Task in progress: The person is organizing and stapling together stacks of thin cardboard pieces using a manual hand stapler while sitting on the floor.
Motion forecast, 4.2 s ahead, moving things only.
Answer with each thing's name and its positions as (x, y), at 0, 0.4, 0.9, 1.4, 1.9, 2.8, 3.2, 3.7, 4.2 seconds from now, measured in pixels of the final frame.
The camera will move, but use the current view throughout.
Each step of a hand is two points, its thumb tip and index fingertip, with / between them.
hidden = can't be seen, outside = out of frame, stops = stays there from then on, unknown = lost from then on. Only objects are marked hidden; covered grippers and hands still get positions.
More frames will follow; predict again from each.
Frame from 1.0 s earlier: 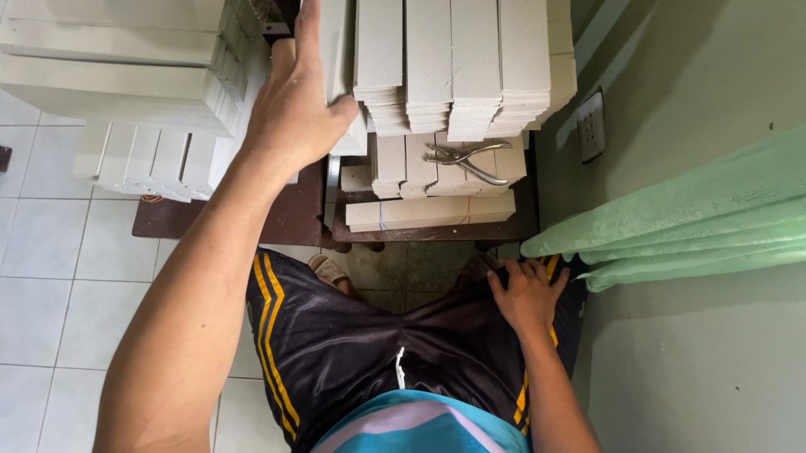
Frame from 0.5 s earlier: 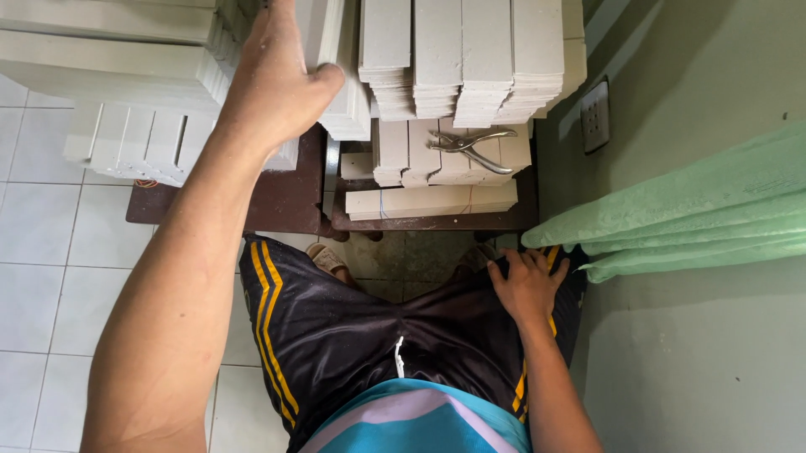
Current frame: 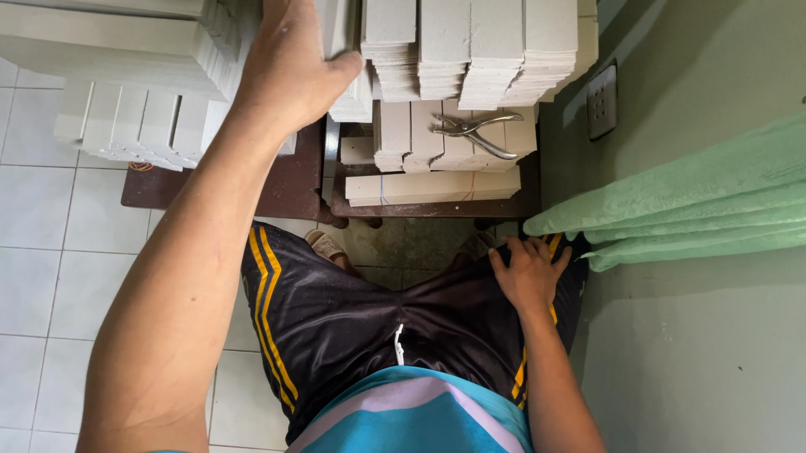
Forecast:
bundle of thin white cardboard strips: (327, 25) (321, 16) outside outside (254, 143) (351, 183) (335, 194) (343, 151) (368, 182)
left hand: (360, 57)/outside (328, 38)/outside (304, 43)/outside (275, 41)/outside (303, 264)/(273, 221) (368, 206)/(342, 199) (351, 195)/(349, 198) (362, 184)/(364, 181) (394, 211)/(400, 210)
right hand: (492, 252)/(506, 241) (493, 253)/(506, 243) (492, 253)/(505, 242) (492, 255)/(505, 244) (431, 262)/(431, 248) (383, 219)/(383, 222) (342, 239)/(358, 226) (366, 247)/(393, 208) (368, 266)/(400, 215)

